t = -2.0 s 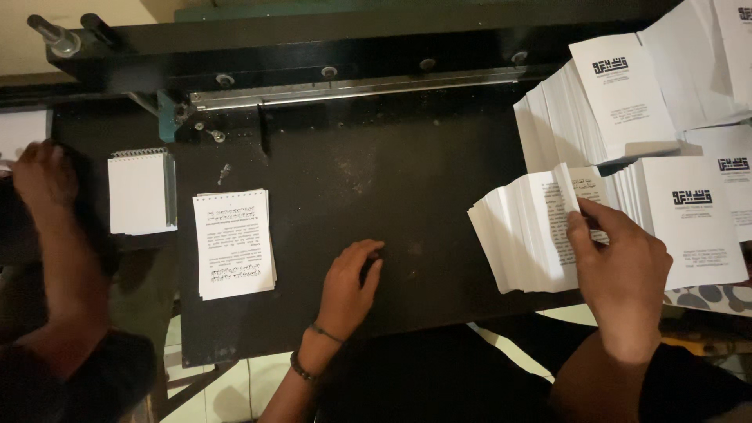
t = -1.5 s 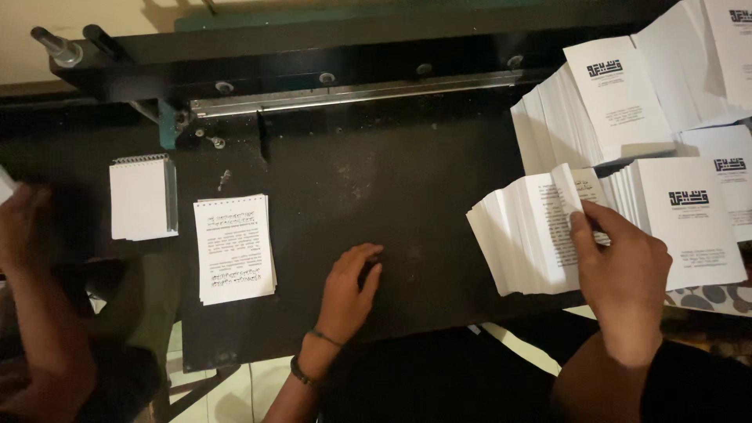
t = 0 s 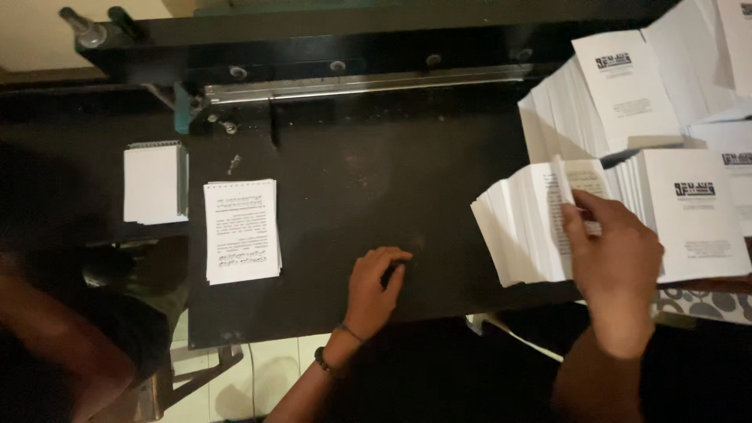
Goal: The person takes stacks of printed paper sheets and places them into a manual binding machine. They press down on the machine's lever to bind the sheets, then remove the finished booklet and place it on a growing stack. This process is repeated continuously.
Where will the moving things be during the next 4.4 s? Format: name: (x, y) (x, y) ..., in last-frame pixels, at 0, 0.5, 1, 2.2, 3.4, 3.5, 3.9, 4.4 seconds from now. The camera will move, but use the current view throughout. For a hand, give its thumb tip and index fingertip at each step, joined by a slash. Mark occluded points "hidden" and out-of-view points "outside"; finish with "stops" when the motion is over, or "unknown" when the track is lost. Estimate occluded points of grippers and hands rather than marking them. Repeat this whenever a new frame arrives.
bunch of printed sheets: (569, 211) (576, 212) (580, 211) (431, 226) (454, 243) (453, 245) (454, 251) (404, 201)
left hand: (401, 265)/(411, 257) (400, 266)/(410, 259) (399, 263)/(408, 256) (410, 230)/(414, 215) (443, 244)/(438, 238) (443, 243)/(436, 238) (438, 240)/(435, 239) (394, 213)/(388, 190)
right hand: (570, 208)/(578, 192) (548, 214)/(567, 198) (562, 213)/(570, 195) (439, 249)/(438, 224) (446, 246)/(463, 247) (444, 246)/(462, 248) (444, 247)/(463, 247) (422, 236)/(431, 207)

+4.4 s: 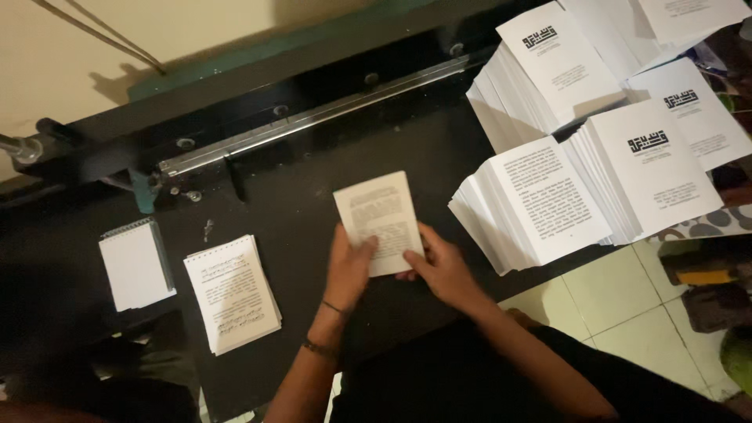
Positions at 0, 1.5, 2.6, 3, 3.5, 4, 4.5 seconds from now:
bunch of printed sheets: (380, 224) (263, 173) (263, 176) (264, 178) (285, 248) (228, 308) (231, 306)
left hand: (373, 239)/(362, 217) (273, 213)/(269, 195) (270, 215)/(267, 196) (269, 215)/(267, 199) (290, 257)/(277, 244) (251, 301)/(161, 317) (278, 286)/(176, 298)
right hand: (405, 255)/(407, 223) (287, 197)/(295, 161) (289, 198)/(293, 163) (289, 200)/(294, 164) (302, 314)/(289, 258) (467, 237)/(475, 206) (521, 223)/(533, 197)

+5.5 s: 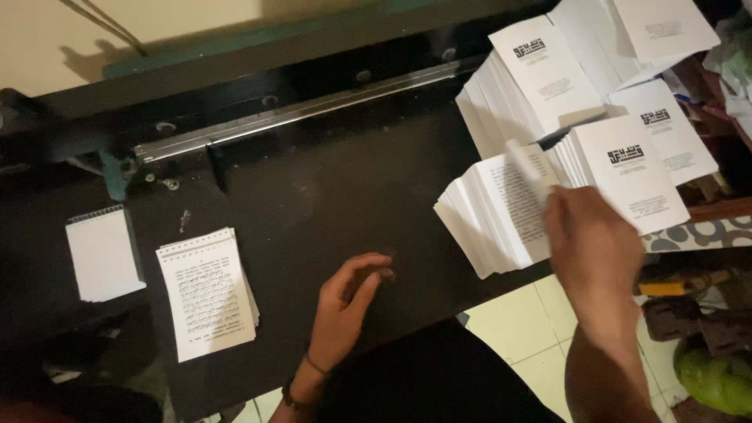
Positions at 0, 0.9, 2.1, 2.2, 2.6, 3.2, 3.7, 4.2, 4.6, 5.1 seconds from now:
bunch of printed sheets: (535, 182) (375, 246) (386, 244) (367, 237) (318, 223) (252, 160) (245, 164) stops
left hand: (376, 275)/(389, 261) (354, 256)/(361, 237) (356, 255)/(355, 253) (345, 255)/(344, 248) (297, 238)/(278, 220) (262, 200)/(268, 182) (255, 198)/(252, 185) (254, 199)/(251, 187) (252, 205)/(249, 186) (248, 204)/(248, 187)
right hand: (559, 199)/(556, 198) (398, 252)/(408, 207) (378, 254)/(388, 241) (383, 256)/(382, 236) (342, 239)/(347, 202) (271, 174)/(283, 143) (266, 176)/(276, 144) (275, 187)/(281, 153) stops

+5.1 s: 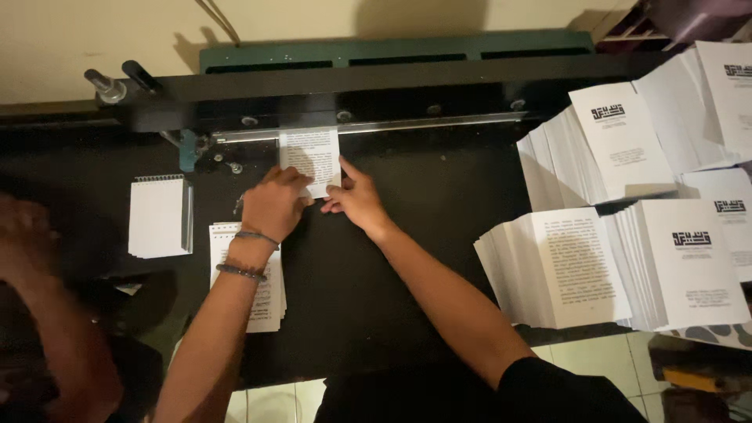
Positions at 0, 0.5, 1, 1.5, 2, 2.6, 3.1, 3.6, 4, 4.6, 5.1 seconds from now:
bunch of printed sheets: (310, 162) (331, 202) (251, 270) (247, 276) stops
bunch of printed sheets: (579, 266) (579, 266) (579, 266) (579, 266) (579, 266) (550, 238) (396, 259) (402, 281) (399, 267) (349, 208) (311, 163)
left hand: (305, 201)/(308, 185) (335, 213)/(320, 206) (233, 275)/(192, 265) (296, 271)/(205, 254) (358, 273)/(361, 256) (435, 320)/(445, 299) (376, 279)/(383, 257) (387, 279)/(378, 281) (379, 274)/(376, 272) (327, 224)/(310, 201) (300, 211)/(314, 191)
right hand: (326, 189)/(339, 156) (342, 235)/(349, 203) (442, 295)/(440, 267) (546, 286)/(571, 266) (556, 289)/(566, 267) (589, 287)/(581, 282) (426, 272)/(443, 234) (397, 280)/(415, 278) (394, 272)/(411, 267) (368, 230)/(385, 200) (325, 186)/(342, 161)

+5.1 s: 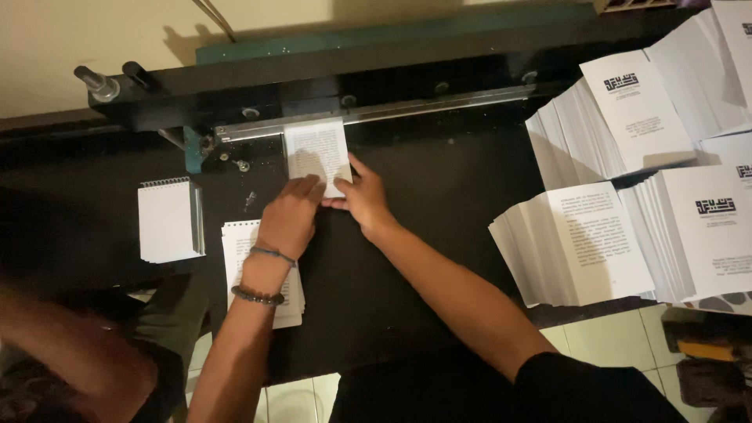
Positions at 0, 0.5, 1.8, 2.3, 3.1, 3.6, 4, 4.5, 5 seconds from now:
bunch of printed sheets: (318, 157) (316, 154) (322, 159) (289, 256) (263, 269) stops
bunch of printed sheets: (599, 242) (599, 242) (599, 242) (599, 242) (599, 242) (601, 236) (484, 240) (437, 252) (430, 267)
left hand: (311, 207)/(323, 186) (318, 195)/(318, 178) (332, 206)/(329, 183) (261, 280)/(255, 267) (401, 284)/(407, 271) (397, 282)/(405, 270) (452, 306)/(458, 272) (401, 269)/(408, 260) (415, 271)/(404, 270)
right hand: (334, 180)/(349, 154) (337, 181)/(347, 144) (345, 190)/(355, 157) (373, 315)/(355, 282) (571, 262)/(587, 241) (614, 255)/(613, 245) (531, 277)/(528, 261) (445, 265)/(466, 214) (424, 273)/(441, 264)

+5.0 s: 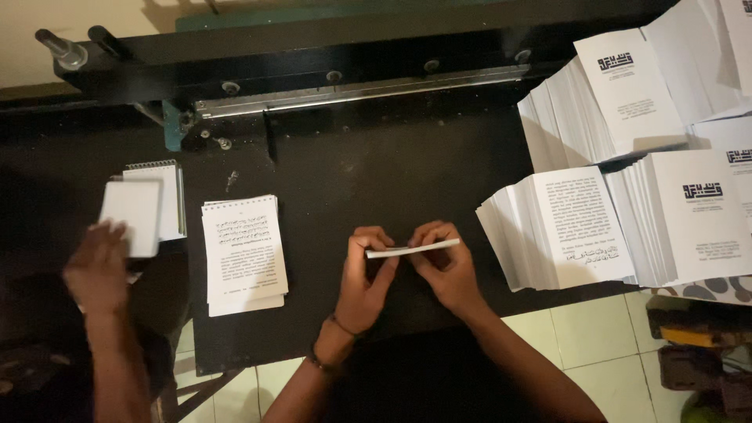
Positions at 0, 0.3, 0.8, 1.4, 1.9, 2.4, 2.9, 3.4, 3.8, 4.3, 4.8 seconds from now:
bunch of printed sheets: (412, 249) (416, 245) (412, 234) (363, 196) (303, 141) (301, 134) (300, 134) (301, 133) (319, 224) (239, 253) (243, 249)
left hand: (396, 252)/(385, 251) (399, 248)/(390, 250) (386, 242)/(384, 239) (342, 209)/(323, 187) (295, 189)/(309, 168) (298, 176)/(302, 158) (298, 173)/(299, 159) (300, 177)/(302, 163) (308, 224)/(301, 215) (235, 246)/(152, 241) (292, 248)/(196, 229)
right hand: (407, 255)/(424, 247) (406, 248)/(424, 241) (407, 246)/(418, 231) (383, 217)/(394, 184) (319, 160)/(335, 133) (317, 159)/(333, 123) (322, 162)/(333, 128) (324, 165)/(337, 133) (318, 291)/(315, 239) (538, 243)/(542, 213) (549, 246)/(574, 218)

